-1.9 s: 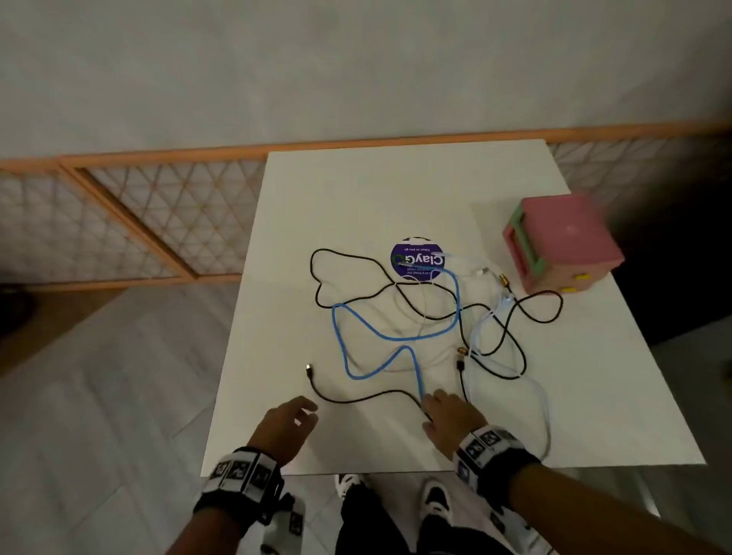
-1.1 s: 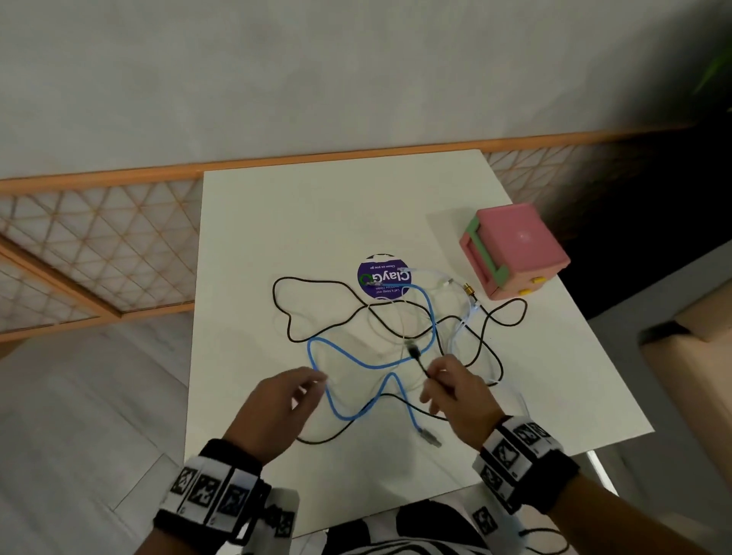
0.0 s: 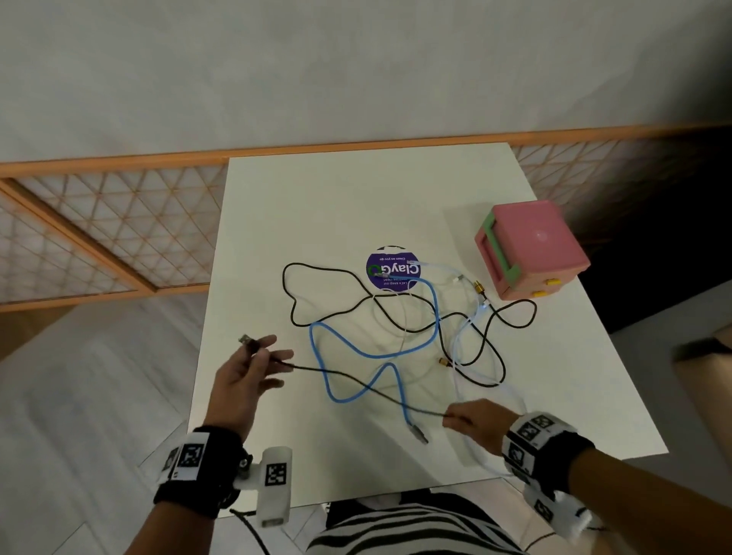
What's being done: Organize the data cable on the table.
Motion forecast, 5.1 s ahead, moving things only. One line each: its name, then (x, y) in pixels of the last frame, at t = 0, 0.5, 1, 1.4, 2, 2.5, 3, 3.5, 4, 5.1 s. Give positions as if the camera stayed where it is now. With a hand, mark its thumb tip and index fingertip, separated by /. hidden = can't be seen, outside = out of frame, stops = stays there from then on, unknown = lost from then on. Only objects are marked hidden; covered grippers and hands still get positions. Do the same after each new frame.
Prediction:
short black USB cable: (377, 391) (348, 412) (343, 411) (350, 395) (306, 425) (308, 390) (320, 436) (323, 443) (325, 431) (321, 406)
blue cable: (320, 327) (320, 327) (314, 321) (320, 318) (325, 270) (318, 304) (379, 327) (360, 368) (372, 374) (381, 384)
left hand: (260, 350)/(277, 341) (239, 380)/(244, 382) (244, 352)/(249, 355) (281, 296)/(292, 318) (301, 318)/(291, 335) (215, 276)/(236, 287) (222, 325)/(242, 331) (214, 345)/(228, 353) (189, 339)/(210, 362) (242, 301)/(240, 321)
right hand: (445, 421)/(448, 429) (426, 416)/(399, 409) (387, 320)/(385, 328) (319, 335)/(322, 332) (360, 289)/(373, 303) (388, 305)/(404, 313) (460, 233)/(470, 249) (503, 370)/(509, 369) (531, 367)/(515, 336) (474, 257)/(483, 256)

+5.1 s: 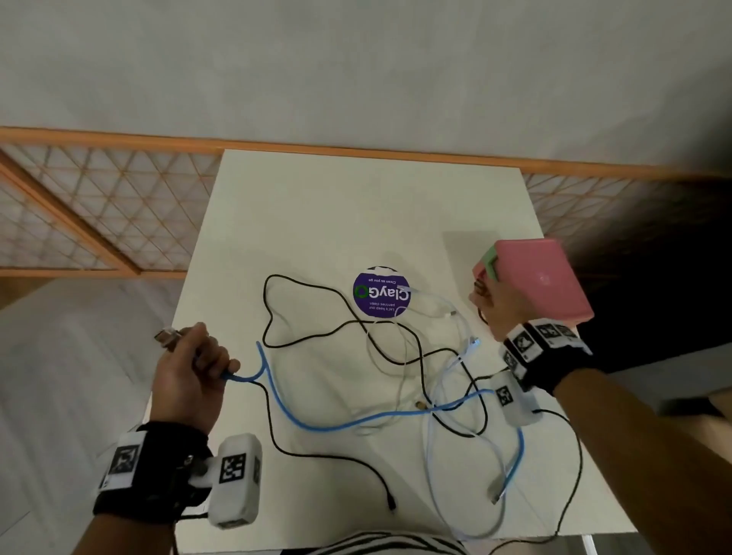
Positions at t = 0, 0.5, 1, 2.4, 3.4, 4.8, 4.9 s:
short black USB cable: (278, 449) (283, 411) (247, 420) (264, 426) (245, 418) (235, 409) (235, 414)
blue cable: (349, 425) (276, 423) (311, 442) (324, 436) (321, 446) (312, 455) (312, 455)
long black cable with gold plugs: (355, 322) (336, 322) (328, 324) (344, 313) (343, 312) (333, 304) (333, 304)
pale blue-white cable: (429, 452) (429, 452) (429, 452) (429, 452) (422, 434) (431, 336) (431, 336)
left hand: (202, 325)/(194, 351) (277, 308)/(284, 297) (139, 296)/(162, 317) (160, 306)/(178, 331) (124, 298)/(140, 313) (153, 297)/(159, 318) (159, 297)/(165, 318)
right hand: (467, 298)/(478, 295) (285, 309)/(277, 305) (340, 398)/(348, 396) (426, 410)/(430, 404) (419, 418)/(401, 404) (395, 366)/(423, 342) (400, 360)/(419, 353)

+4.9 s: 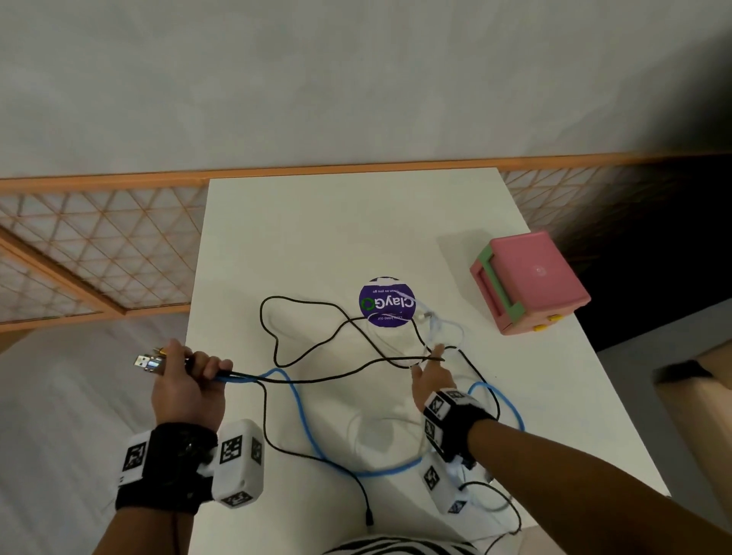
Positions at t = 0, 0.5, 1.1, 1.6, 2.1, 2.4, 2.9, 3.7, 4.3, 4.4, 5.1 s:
short black USB cable: (271, 445) (272, 443) (280, 450) (291, 445) (330, 472) (313, 455) (333, 512) (286, 457) (276, 442) (285, 448) hidden
blue cable: (355, 474) (356, 472) (363, 476) (357, 480) (359, 494) (364, 490) (364, 492) (376, 457) (380, 448) (385, 450) hidden
long black cable with gold plugs: (347, 320) (342, 328) (338, 337) (329, 340) (331, 346) (330, 345) (339, 343) (330, 337) (329, 330) (329, 331) hidden
pale blue-white cable: (446, 338) (425, 372) (419, 376) (399, 383) (327, 380) (350, 396) (321, 378) (380, 407) (373, 393) (375, 393) hidden
thin white cable: (383, 420) (383, 420) (383, 420) (383, 420) (383, 420) (383, 420) (383, 420) (383, 420) (407, 412) (414, 410) (405, 486)
left hand: (179, 338)/(189, 358) (187, 330)/(196, 350) (190, 325)/(203, 345) (182, 329)/(196, 349) (269, 326)/(298, 335) (252, 333)/(256, 357) (309, 326)/(329, 351) (187, 337)/(198, 367) (197, 354)/(193, 391) (204, 348)/(198, 383) (330, 309)/(326, 328)
right hand: (418, 366)/(435, 356) (415, 369)/(421, 378) (410, 393)/(401, 378) (392, 399)/(394, 397) (310, 367)/(311, 374) (337, 391)/(342, 399) (322, 383)/(313, 378) (467, 400)/(454, 396) (399, 320)/(397, 314) (403, 307)/(405, 308) (315, 299)/(320, 313)

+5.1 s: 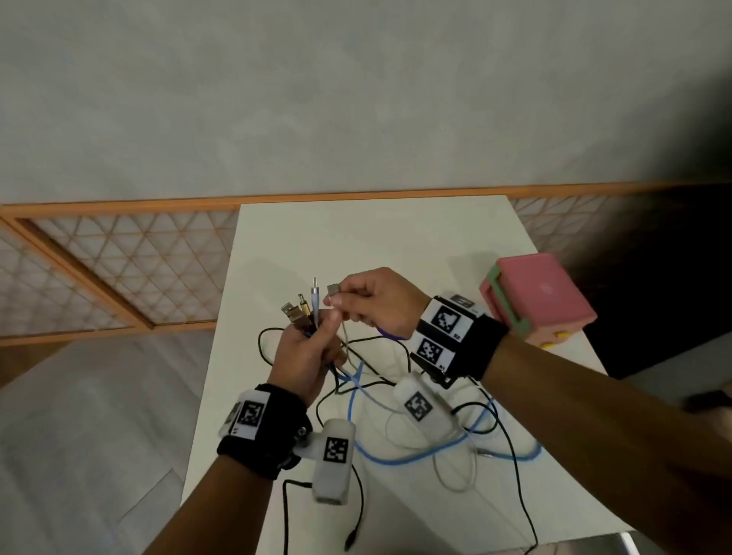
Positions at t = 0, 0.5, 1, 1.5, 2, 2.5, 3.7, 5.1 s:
short black USB cable: hidden hidden (319, 420) (305, 407) (307, 409) (315, 419) (321, 422) (271, 331)
blue cable: hidden hidden (371, 442) (376, 437) (373, 440) (375, 449) (365, 455) (368, 380)
long black cable with gold plugs: hidden hidden (347, 341) (355, 335) (365, 341) (378, 355) (370, 343) (364, 325)
pale blue-white cable: hidden hidden (379, 371) (384, 372) (387, 371) (387, 372) (373, 386) (356, 380)
thin white cable: (400, 435) (397, 438) (412, 416) (416, 413) (419, 419) (421, 425) (427, 424) (344, 352)
left hand: (344, 308)/(340, 325) (348, 323)/(353, 337) (243, 277)/(254, 293) (224, 292)/(229, 309) (222, 294)/(229, 311) (232, 298)/(232, 313) (251, 292)/(259, 306) (158, 249)/(153, 284)
right hand: (331, 297)/(335, 312) (339, 305)/(333, 319) (428, 356)/(420, 336) (485, 429)/(478, 426) (503, 466)/(496, 448) (531, 382)/(540, 395) (501, 319)/(487, 321) (492, 349)/(499, 358)

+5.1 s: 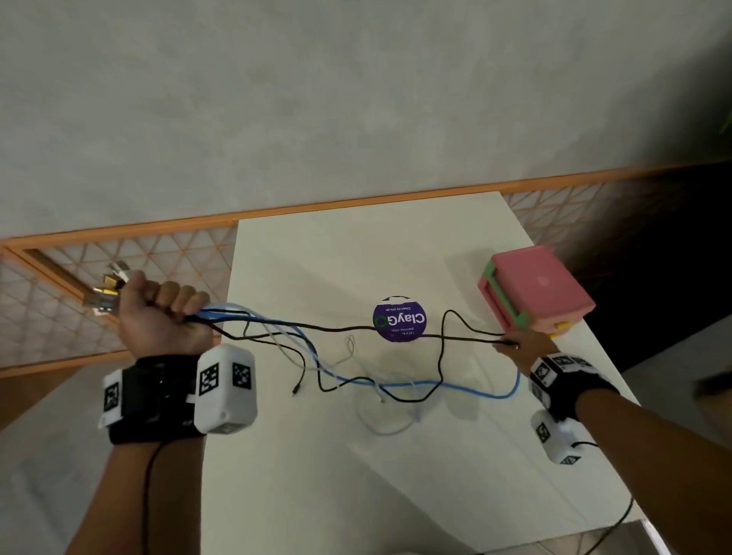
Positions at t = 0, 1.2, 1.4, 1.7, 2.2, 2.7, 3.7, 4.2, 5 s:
blue cable: (366, 382) (285, 369) (292, 380) (314, 395) (352, 377) (366, 377) (381, 379) (385, 370) (380, 365)
long black cable with gold plugs: (360, 330) (288, 374) (295, 382) (332, 389) (357, 380) (367, 381) (387, 371) (396, 371) (396, 378)
pale blue-white cable: (355, 383) (290, 372) (286, 375) (303, 393) (346, 379) (361, 376) (392, 385) (390, 373) (440, 420)
thin white cable: (341, 357) (320, 409) (290, 378) (303, 395) (340, 382) (355, 377) (375, 379) (380, 398) (359, 383)
left hand: (156, 270)/(152, 304) (239, 326)/(224, 364) (217, 343)/(202, 379) (210, 372)/(196, 406) (206, 379)/(233, 392) (306, 374)/(342, 397) (282, 325)/(293, 344) (281, 326)/(291, 344) (253, 338)/(263, 353)
right hand: (492, 345)/(499, 353) (272, 395)/(271, 369) (300, 390)/(308, 393) (354, 393)/(378, 392) (378, 376)/(400, 393) (365, 381)/(386, 399) (423, 392)/(423, 347) (448, 384)/(456, 399) (517, 391)/(518, 382)

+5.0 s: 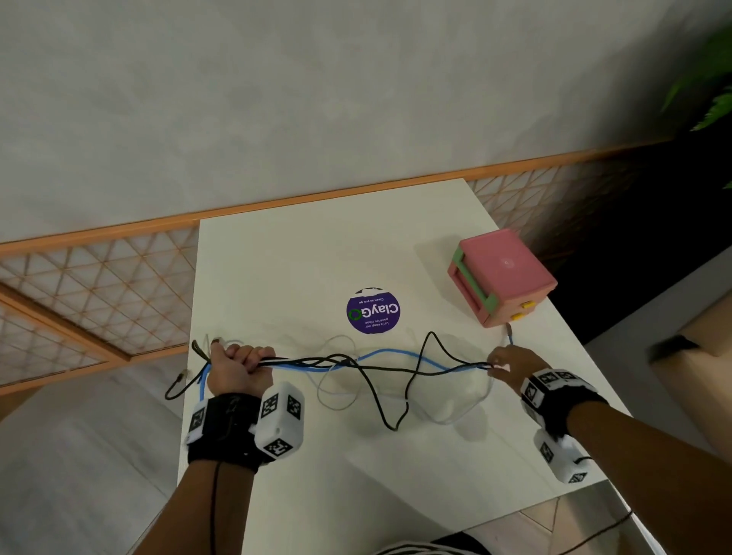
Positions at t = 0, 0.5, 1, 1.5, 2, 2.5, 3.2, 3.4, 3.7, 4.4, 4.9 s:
blue cable: (355, 358) (347, 363) (363, 373) (351, 376) (339, 381) (350, 382) (359, 379) (365, 376) (372, 383) (364, 386) (310, 400)
long black cable with gold plugs: (372, 370) (364, 378) (370, 396) (357, 384) (339, 379) (356, 381) (370, 379) (376, 375) (378, 379) (371, 400) (310, 400)
pale blue-white cable: (417, 406) (410, 403) (415, 391) (335, 391) (341, 383) (373, 388) (410, 385) (410, 379) (395, 385) (399, 403) hidden
thin white cable: (335, 378) (332, 380) (332, 383) (334, 384) (368, 413) (389, 388) hidden hidden hidden hidden hidden
left hand: (221, 341)/(232, 356) (214, 341)/(227, 361) (194, 354)/(206, 369) (226, 340)/(238, 371) (232, 348)/(226, 372) (231, 349)/(225, 370) (206, 349)/(201, 372) (210, 348)/(205, 370) (194, 352)/(190, 376) (228, 353)/(222, 377) (271, 366)/(264, 397)
right hand: (489, 371)/(490, 363) (469, 379)/(445, 347) (519, 374)/(521, 372) (341, 391)/(349, 317) (351, 393)/(366, 396) (426, 398)/(444, 395) (494, 385)/(503, 390) (510, 383)/(514, 381) (528, 380)/(530, 378) (433, 343)/(428, 321) (303, 401)/(323, 400)

